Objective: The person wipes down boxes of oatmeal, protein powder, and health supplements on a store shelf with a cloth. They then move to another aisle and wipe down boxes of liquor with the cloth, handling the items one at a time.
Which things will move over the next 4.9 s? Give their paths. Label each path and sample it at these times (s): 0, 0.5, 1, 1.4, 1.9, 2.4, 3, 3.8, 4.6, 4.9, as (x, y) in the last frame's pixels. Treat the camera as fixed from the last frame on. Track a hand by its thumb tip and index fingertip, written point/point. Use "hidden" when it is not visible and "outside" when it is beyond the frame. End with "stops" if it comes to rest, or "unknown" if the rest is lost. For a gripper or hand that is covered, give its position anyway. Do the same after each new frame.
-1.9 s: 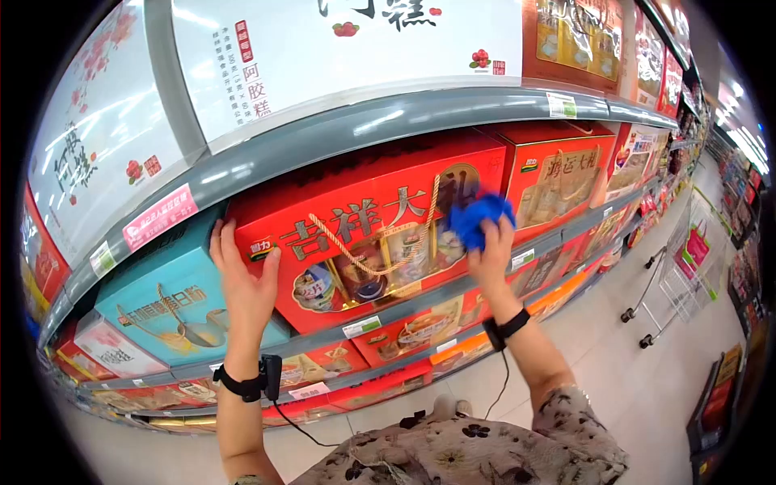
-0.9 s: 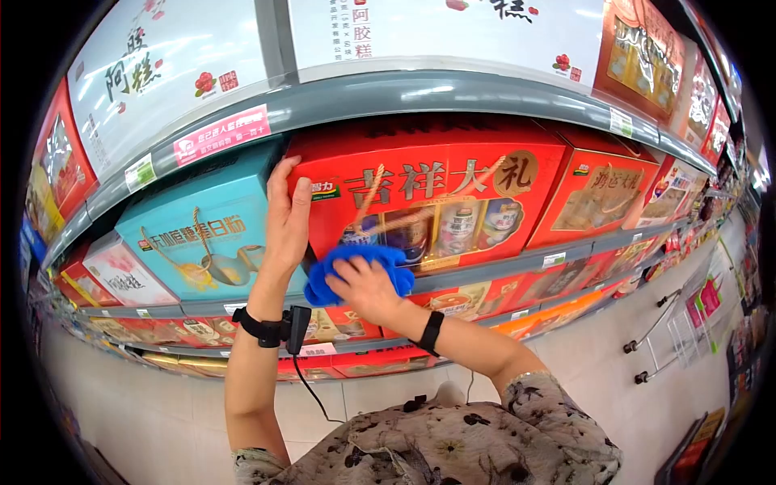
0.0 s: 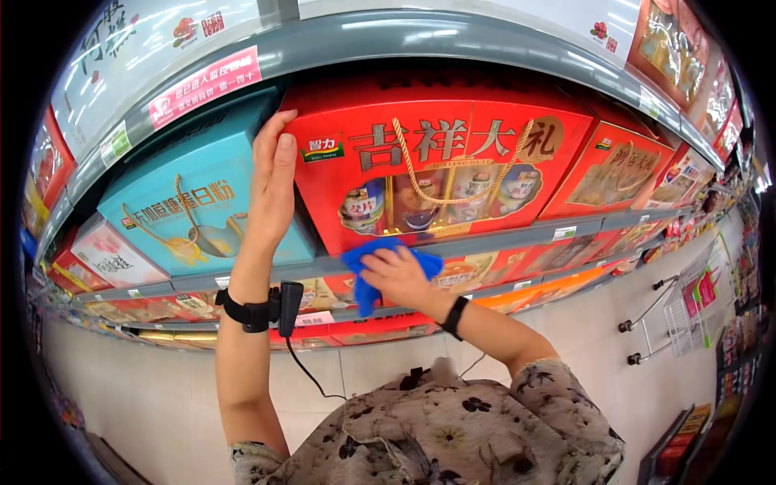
blue cleaning cloth: (388, 269) (531, 242) (448, 378) (382, 365) (272, 286) hidden hidden (56, 126) (78, 106) (80, 126)
left hand: (284, 134)/(289, 113) (303, 137)/(287, 110) (441, 369)/(430, 325) (381, 359)/(379, 346) (195, 341)/(188, 308) (73, 147)/(64, 137) (84, 141)/(64, 129) (84, 138)/(70, 121) (85, 141)/(64, 133) (88, 146)/(62, 136)
right hand: (378, 282)/(366, 271) (546, 245)/(549, 231) (449, 373)/(437, 361) (398, 350)/(394, 323) (261, 299)/(281, 236) unknown

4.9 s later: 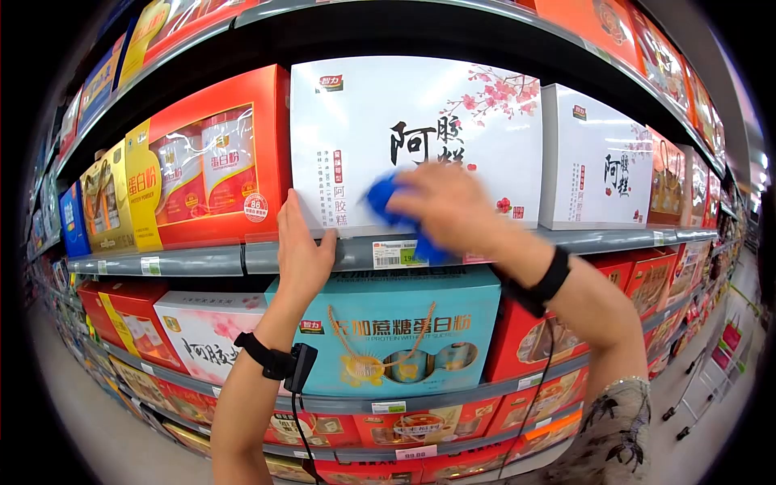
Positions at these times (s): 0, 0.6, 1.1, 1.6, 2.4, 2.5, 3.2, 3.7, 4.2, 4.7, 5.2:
blue cleaning cloth: (406, 212) (452, 287) (444, 313) (413, 295) (368, 293) (405, 289) (431, 420) (392, 319) (378, 411) (294, 333) (340, 401)
left hand: (327, 227)/(288, 188) (329, 226)/(292, 187) (279, 369)/(256, 339) (294, 311)/(263, 278) (292, 315)/(267, 281) (294, 318)/(269, 283) (294, 317)/(270, 283) (290, 315)/(267, 282) (287, 313)/(270, 282) (265, 293)/(272, 285) (271, 305)/(272, 287)
right hand: (424, 204)/(396, 199) (462, 277)/(443, 262) (479, 318)/(481, 295) (424, 301)/(424, 268) (384, 278)/(388, 262) (426, 273)/(434, 263) (450, 415)/(443, 400) (398, 324)/(384, 307) (369, 424)/(355, 419) (288, 338)/(276, 325) (345, 405)/(339, 395)

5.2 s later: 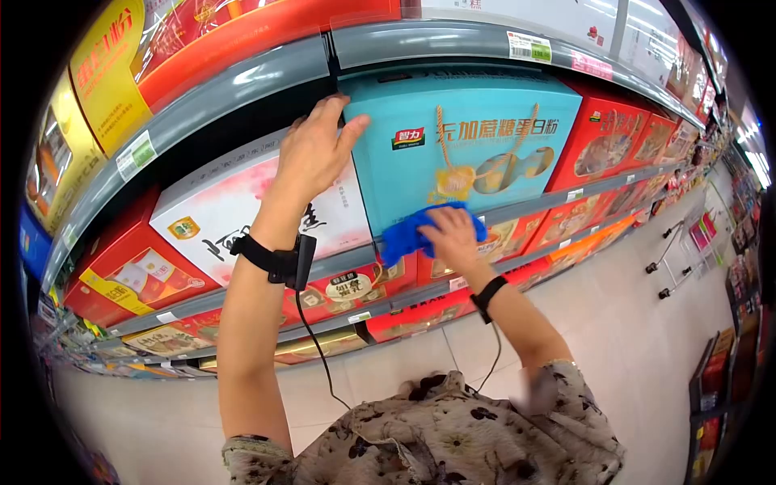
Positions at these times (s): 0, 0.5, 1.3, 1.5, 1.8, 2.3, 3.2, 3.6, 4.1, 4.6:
blue cleaning cloth: (427, 232) (491, 209) (355, 246) (294, 126) (263, 165) (180, 203) (330, 252) (299, 157) (245, 289) (218, 170)
left hand: (362, 117)/(343, 101) (366, 124)/(345, 97) (211, 208)/(189, 182) (174, 222)/(155, 202) (180, 228)/(156, 205) (180, 242)/(140, 211) (188, 232)/(160, 207) (173, 230)/(156, 208) (164, 235)/(156, 214) (162, 231)/(154, 211)
right hand: (433, 234)/(424, 225) (498, 218)/(513, 206) (359, 235)/(348, 213) (319, 124)/(315, 96) (256, 151)/(264, 139) (168, 214)/(170, 194) (329, 261)/(322, 238) (306, 168)/(310, 134) (232, 314)/(230, 309) (218, 154)/(216, 131)

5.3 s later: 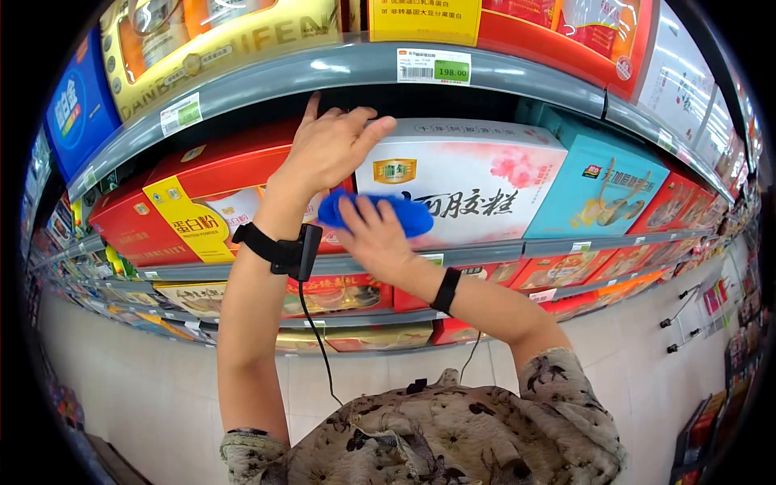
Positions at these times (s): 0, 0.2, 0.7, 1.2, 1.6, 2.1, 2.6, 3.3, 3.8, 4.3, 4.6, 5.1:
blue cleaning cloth: (377, 215) (383, 259) (510, 256) (423, 309) (480, 169) outside outside (125, 66) (199, 39) outside (197, 70) (309, 133)
left hand: (381, 115)/(372, 109) (395, 138)/(373, 135) (392, 142)/(374, 135) (391, 153)/(372, 136) (295, 113)/(283, 79) (123, 81)/(102, 89) (133, 96)/(119, 89) (116, 119)/(95, 112) (123, 116)/(109, 103) (135, 115)/(116, 99) (135, 114)/(116, 100) (151, 195)/(136, 178)
right hand: (350, 240)/(344, 225) (366, 282)/(361, 274) (508, 260)/(508, 247) (433, 310)/(414, 295) (497, 179)/(504, 104) unknown

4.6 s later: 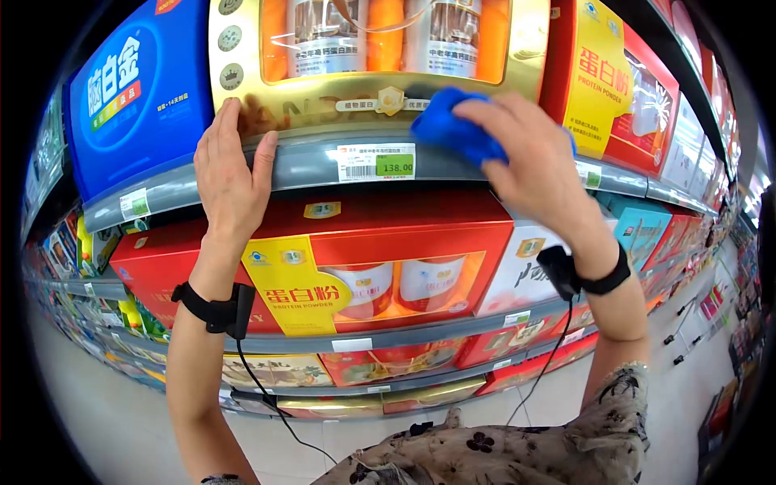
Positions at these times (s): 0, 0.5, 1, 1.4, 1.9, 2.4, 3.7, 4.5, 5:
blue cleaning cloth: (467, 127) (503, 215) (357, 235) (325, 231) (499, 214) (407, 400) (322, 316) (311, 400) (258, 376)
left hand: (268, 132)/(235, 97) (266, 253)/(249, 226) (276, 253)/(252, 221) (270, 255)/(242, 217) (272, 256)/(249, 220) (267, 258)/(246, 220) (254, 240)/(248, 225) (253, 259)/(246, 222) (250, 357)/(252, 329)
right hand: (491, 145)/(470, 107) (514, 217)/(528, 191) (339, 221)/(349, 218) (311, 211)/(316, 202) (491, 191)/(499, 190) (394, 383)/(392, 378) (355, 318)/(332, 302) (316, 379)/(298, 374) (271, 349)/(275, 319)

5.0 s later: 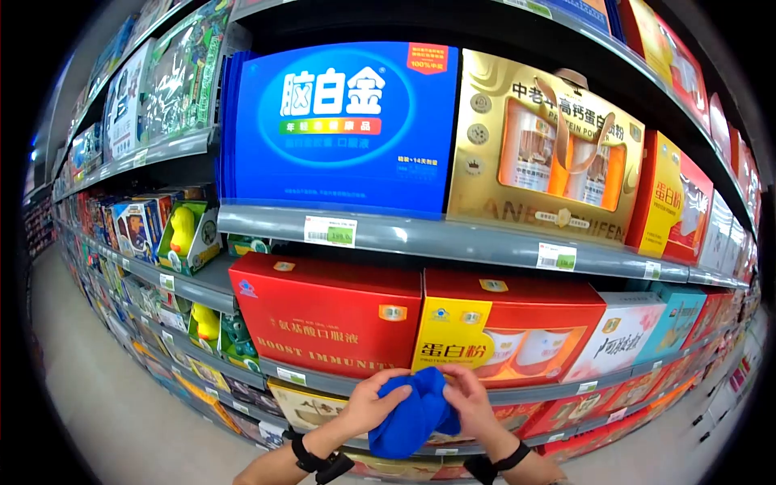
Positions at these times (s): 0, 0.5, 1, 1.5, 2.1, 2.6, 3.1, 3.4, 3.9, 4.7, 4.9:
blue cleaning cloth: (413, 411) (419, 376) (478, 42) (333, 55) (310, 68) (351, 205) (298, 89) (253, 183) (434, 242) (256, 263) (249, 283)
left hand: (414, 393)/(413, 371) (360, 374)/(352, 326) (244, 167)/(225, 150) (256, 216)/(249, 188) (256, 218)/(252, 192) (255, 216)/(252, 191) (255, 216)/(253, 190) (251, 220)/(234, 186) (232, 260)/(219, 237) (249, 289)/(240, 256) (229, 285)/(240, 261)
right hand: (441, 387)/(439, 364) (416, 387)/(422, 337) (476, 40)/outside (314, 47)/(327, 36) (309, 66)/(305, 36) (364, 210)/(342, 178) (300, 57)/(302, 26) (258, 173)/(244, 154) (437, 265)/(435, 229) (241, 281)/(242, 266) (238, 309)/(235, 298)

